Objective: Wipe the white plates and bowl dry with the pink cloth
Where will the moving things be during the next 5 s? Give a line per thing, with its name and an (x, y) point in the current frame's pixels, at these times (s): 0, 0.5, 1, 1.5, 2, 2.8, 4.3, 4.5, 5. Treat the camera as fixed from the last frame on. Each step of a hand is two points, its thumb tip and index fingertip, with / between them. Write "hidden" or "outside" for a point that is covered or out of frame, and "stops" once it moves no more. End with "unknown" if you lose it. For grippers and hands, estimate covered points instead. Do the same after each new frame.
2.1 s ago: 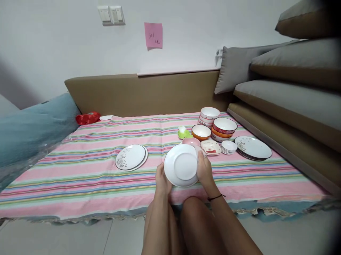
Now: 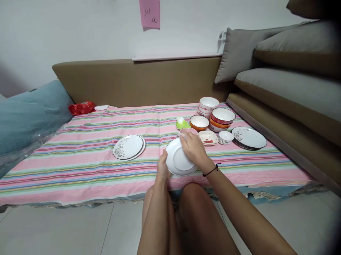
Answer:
white plate with floral pattern: (182, 156) (183, 157) (183, 156) (182, 156) (173, 151) (175, 151) (181, 153) (185, 158) (181, 159)
pink cloth: (186, 136) (176, 146) (182, 149) (175, 148) (185, 160) (191, 140) hidden (199, 144) (181, 143)
left hand: (165, 147)/(173, 145) (161, 147)/(172, 144) (161, 147)/(174, 143) (156, 149)/(170, 143) (157, 148)/(165, 143) (157, 148)/(166, 142) (162, 146)/(172, 144) (169, 147)/(177, 148) (166, 147)/(174, 147)
right hand: (180, 136)/(178, 136) (175, 161)/(165, 152) (178, 163)/(169, 152) (169, 157)/(162, 149) (187, 173)/(175, 163) (190, 142)/(188, 132) unknown

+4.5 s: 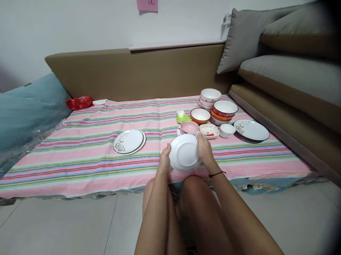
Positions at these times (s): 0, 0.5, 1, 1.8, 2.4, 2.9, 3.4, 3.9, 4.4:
white plate with floral pattern: (185, 152) (181, 152) (181, 147) (181, 149) (182, 149) (183, 152) (180, 147) (175, 144) (178, 145)
pink cloth: (199, 137) (181, 137) (181, 147) (183, 141) (199, 138) (186, 133) (177, 147) (190, 149) (178, 145)
left hand: (169, 141)/(177, 141) (166, 141)/(174, 141) (162, 141)/(173, 138) (166, 140)/(174, 139) (165, 141)/(175, 141) (168, 141)/(177, 142) (156, 143)/(173, 139) (157, 143)/(164, 137) (159, 142)/(168, 137)
right hand: (199, 132)/(192, 137) (176, 141)/(171, 134) (178, 161)/(169, 150) (179, 148)/(176, 136) (197, 138)/(195, 131) (180, 137)/(176, 133) (174, 164)/(163, 153) (190, 163)/(181, 151) (176, 161)/(165, 148)

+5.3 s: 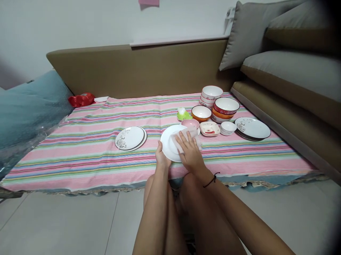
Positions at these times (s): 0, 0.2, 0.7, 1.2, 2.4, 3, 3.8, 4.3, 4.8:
white plate with floral pattern: (177, 143) (174, 142) (179, 145) (176, 140) (173, 143) (172, 149) (181, 149) (179, 148) (179, 146)
pink cloth: (186, 141) (182, 148) (184, 135) (184, 151) (186, 151) (190, 146) (181, 142) (183, 138) (191, 134)
left hand: (159, 139)/(169, 134) (156, 140)/(166, 134) (163, 138)/(172, 136) (156, 140)/(167, 134) (153, 141)/(163, 134) (154, 141)/(159, 139) (164, 145)/(166, 143) (164, 145)/(166, 141) (166, 143)/(167, 140)
right hand: (181, 151)/(176, 137) (180, 161)/(171, 148) (180, 140)/(177, 128) (182, 167)/(172, 156) (185, 166)/(175, 157) (195, 136)/(184, 137) (175, 151)/(170, 139) (176, 146)/(173, 133) (189, 137)/(188, 126)

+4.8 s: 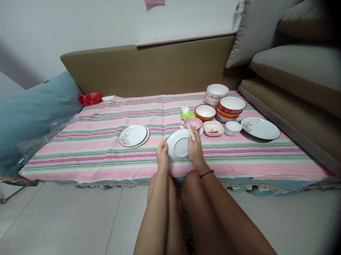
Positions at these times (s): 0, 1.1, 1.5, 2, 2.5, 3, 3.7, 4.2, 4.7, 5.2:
pink cloth: (193, 133) (197, 135) (183, 133) (183, 137) (183, 137) (179, 146) (177, 147) (179, 147) (188, 150) (191, 129)
left hand: (167, 142)/(169, 138) (170, 144)/(170, 139) (171, 143)/(171, 138) (168, 142)/(170, 138) (168, 142)/(170, 138) (164, 139)/(169, 139) (166, 141)/(166, 145) (169, 144)/(166, 148) (161, 143)/(163, 141) (166, 142)/(165, 146)
right hand: (191, 136)/(190, 124) (200, 134)/(192, 131) (176, 137)/(173, 129) (177, 148)/(172, 136) (177, 144)/(172, 132) (175, 161)/(165, 152) (175, 163)/(164, 154) (175, 162)/(166, 150) (189, 165)/(176, 158) (184, 136)/(182, 124)

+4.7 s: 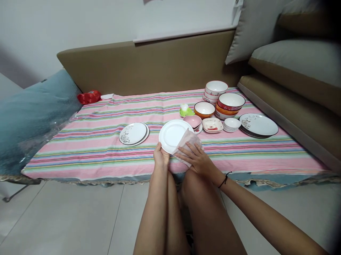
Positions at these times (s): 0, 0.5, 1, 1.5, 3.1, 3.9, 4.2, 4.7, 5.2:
white plate with floral pattern: (176, 137) (179, 140) (180, 140) (180, 142) (179, 141) (183, 145) stops
pink cloth: (187, 147) (190, 127) (197, 130) (187, 125) (178, 147) (187, 130) (187, 129) (178, 136) (184, 150)
left hand: (161, 140)/(163, 138) (166, 140)/(165, 143) (166, 140)/(165, 144) (166, 140)/(166, 142) (166, 139)/(168, 142) (170, 141)/(169, 146) (170, 140)/(168, 146) (170, 140)/(169, 140) (170, 141)/(171, 141)
right hand: (188, 161)/(175, 155) (183, 133)/(181, 121) (194, 130)/(192, 123) (178, 125)/(177, 122) (176, 160)/(168, 151) (182, 136)/(179, 125) (186, 136)/(182, 125) (173, 143)/(166, 136) (184, 165)/(174, 158)

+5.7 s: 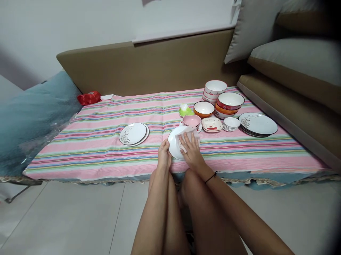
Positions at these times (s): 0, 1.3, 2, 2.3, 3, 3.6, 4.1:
white plate with floral pattern: (183, 143) (169, 140) (175, 147) stops
pink cloth: (188, 140) (194, 144) (201, 143) (187, 143) (179, 145) (173, 138) (172, 139)
left hand: (171, 140)/(171, 139) (173, 148)/(177, 141) (164, 143)/(164, 146) (170, 137)/(171, 139) (173, 140)/(171, 142) (168, 136)/(168, 140) (168, 135)/(167, 133)
right hand: (181, 149)/(179, 136) (203, 142)/(199, 139) (202, 141)/(205, 136) (196, 134)/(191, 133) (192, 133)/(180, 134) (181, 139)/(186, 135) (179, 142)/(182, 140)

